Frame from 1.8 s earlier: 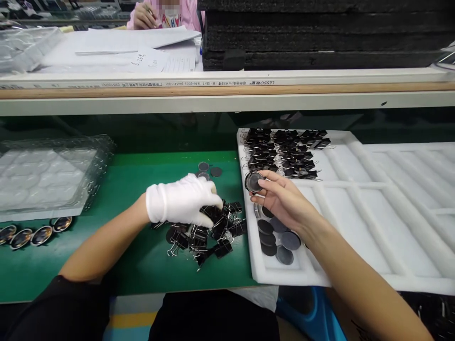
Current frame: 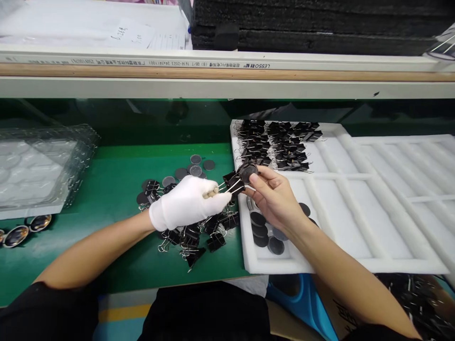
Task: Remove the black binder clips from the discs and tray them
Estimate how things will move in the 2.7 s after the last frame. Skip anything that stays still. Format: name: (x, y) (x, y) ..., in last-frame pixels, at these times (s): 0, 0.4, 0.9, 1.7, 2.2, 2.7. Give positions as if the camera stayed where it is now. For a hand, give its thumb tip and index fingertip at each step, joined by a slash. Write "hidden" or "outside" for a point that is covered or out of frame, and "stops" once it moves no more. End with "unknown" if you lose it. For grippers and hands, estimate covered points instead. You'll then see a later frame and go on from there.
round black and orange component: (247, 174) (261, 173) (259, 173) (241, 205) (250, 188) (254, 202)
dark grey disc: (249, 173) (263, 167) (260, 170) (242, 202) (253, 186) (255, 200)
black binder clip: (234, 183) (260, 178) (259, 184) (264, 185) (267, 185) (267, 197)
black binder clip: hidden hidden (203, 190) (229, 191) (229, 185) (243, 205)
left hand: (230, 195)/(203, 202) (215, 187)/(202, 193) (207, 183)/(194, 184) (226, 205)/(194, 202) (223, 197)/(196, 201) (233, 217)/(208, 218)
right hand: (248, 174)/(246, 172) (264, 161)/(259, 165) (259, 169)/(258, 172) (237, 207)/(234, 200) (249, 188)/(246, 183) (254, 205)/(247, 200)

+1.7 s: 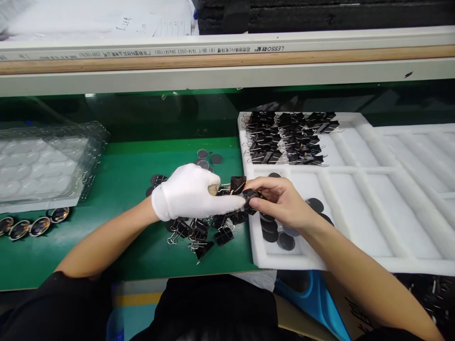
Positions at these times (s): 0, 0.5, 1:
round black and orange component: (251, 199) (260, 182) (264, 197)
dark grey disc: (252, 196) (263, 179) (265, 194)
black binder clip: (275, 178) (279, 178) (278, 191)
black binder clip: (237, 185) (238, 179) (252, 199)
left hand: (235, 199)/(202, 196) (232, 191)/(204, 195) (242, 212)/(217, 212)
right hand: (247, 201)/(243, 194) (259, 181)/(256, 177) (265, 200)/(257, 194)

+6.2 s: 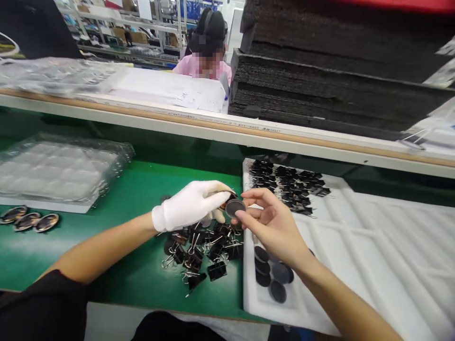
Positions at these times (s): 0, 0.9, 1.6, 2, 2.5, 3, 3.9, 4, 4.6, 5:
round black and orange component: (229, 200) (237, 195) (234, 209) (236, 209) (242, 204) (239, 209) (250, 208) (255, 201) (245, 208) (243, 217)
dark grey disc: (235, 208) (239, 195) (235, 208) (237, 208) (243, 203) (239, 207) (251, 206) (256, 199) (246, 208) (243, 215)
black binder clip: hidden hidden hidden hidden (234, 196) (231, 204) (239, 210) (244, 199) (255, 200) (252, 208)
black binder clip: hidden hidden hidden hidden hidden hidden hidden hidden (221, 196) (233, 208)
left hand: (229, 195)/(231, 197) (208, 226)/(203, 217) (206, 203)/(195, 203) (210, 224)/(203, 222) (225, 191)/(221, 199) (229, 213)/(204, 210) (228, 215)/(209, 220) (221, 202)/(207, 210) (222, 188)/(214, 195) (229, 213)/(207, 212)
right hand: (235, 211)/(240, 199) (239, 193)/(238, 192) (233, 209)/(232, 206) (235, 207)/(233, 205) (240, 207)/(239, 199) (238, 209)/(238, 203) (247, 210)/(246, 202) (251, 203)/(249, 191) (246, 209)/(245, 198) (240, 221)/(238, 208)

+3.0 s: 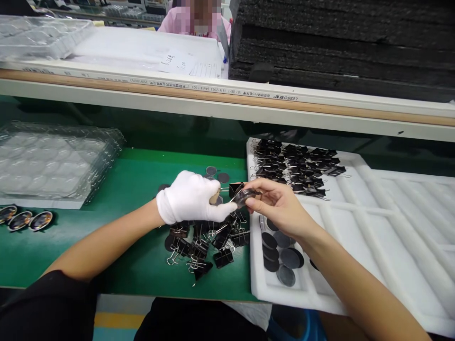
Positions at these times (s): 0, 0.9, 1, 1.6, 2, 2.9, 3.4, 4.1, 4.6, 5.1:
round black and orange component: (245, 198) (258, 196) (264, 187) (252, 196) (250, 206) (256, 186) (255, 191) (247, 196) (252, 206) (246, 207)
dark grey disc: (246, 196) (259, 193) (265, 186) (253, 195) (250, 204) (257, 185) (256, 189) (248, 195) (253, 204) (247, 206)
black binder clip: (236, 191) (245, 198) (251, 185) (264, 186) (261, 196) (269, 179) (265, 181) (262, 198) (268, 208) (261, 209)
black binder clip: hidden hidden hidden (223, 182) (237, 195) (243, 196) (245, 195) (235, 193) (239, 201) (236, 204)
left hand: (233, 202)/(205, 200) (233, 204)/(212, 210) (224, 189)/(209, 198) (225, 174)/(215, 181) (233, 202)/(209, 201) (236, 208)/(210, 208) (236, 209)/(211, 211) (239, 193)/(228, 201) (241, 208)/(231, 216) (237, 211)/(230, 211)
right hand: (245, 198)/(244, 191) (255, 199)/(253, 188) (260, 191)/(256, 176) (254, 197)/(252, 184) (247, 212)/(244, 196) (257, 184)/(259, 183) (252, 193)/(255, 185) (268, 185)/(256, 173) (249, 211)/(246, 208) (244, 213)/(242, 212)

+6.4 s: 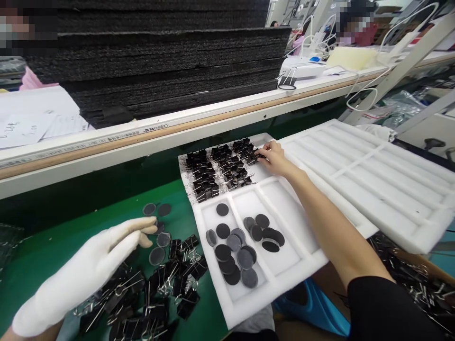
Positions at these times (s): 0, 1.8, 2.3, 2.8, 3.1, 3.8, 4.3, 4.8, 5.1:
round black and orange component: hidden outside (70, 307) (78, 276) (78, 273) (39, 237) (137, 224) (132, 232) (135, 230)
dark grey disc: hidden hidden hidden (233, 248) (231, 246) (164, 240) (137, 229) (135, 229) (137, 225)
left hand: (141, 234)/(153, 222) outside (61, 326)/(54, 311) (83, 284)/(86, 262) (81, 282)/(80, 266) (48, 256)/(54, 219) (130, 222)/(140, 204) (122, 235)/(138, 206) (131, 241)/(142, 207)

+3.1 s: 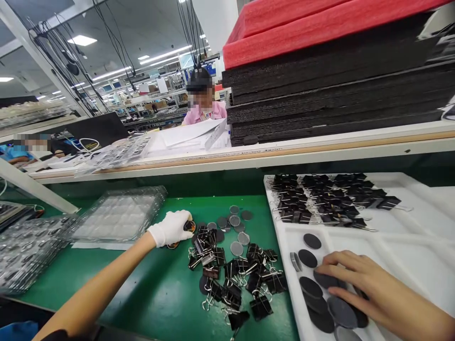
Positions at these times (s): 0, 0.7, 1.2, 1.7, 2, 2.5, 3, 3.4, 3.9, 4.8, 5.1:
round black and orange component: (189, 226) (199, 193) (242, 208) (243, 210) (245, 211) (254, 207) (244, 236) (249, 220) (250, 213) (260, 201) (259, 203)
dark grey disc: (326, 278) (271, 224) (255, 208) (248, 209) (246, 208) (255, 206) (245, 234) (251, 218) (251, 211) (262, 200) (260, 201)
black binder clip: hidden hidden hidden hidden hidden hidden (223, 221) (240, 210) (243, 205) (253, 212) (254, 211)
left hand: (190, 233)/(190, 223) (203, 203)/(202, 187) (241, 204)/(244, 196) (241, 208)/(247, 196) (245, 215)/(250, 197) (224, 221)/(210, 224) (226, 228)/(220, 225) (237, 203)/(238, 206) (251, 221)/(230, 225) (253, 226)/(245, 233) (252, 226)/(244, 233)
right hand: (329, 285)/(314, 276) (267, 226)/(265, 218) (253, 206)/(251, 200) (248, 210)/(251, 203) (247, 214)/(248, 206) (252, 206)/(253, 203) (245, 234)/(242, 230) (250, 220)/(246, 217) (251, 212)/(248, 213) (258, 201)/(260, 200) (257, 204)/(256, 201)

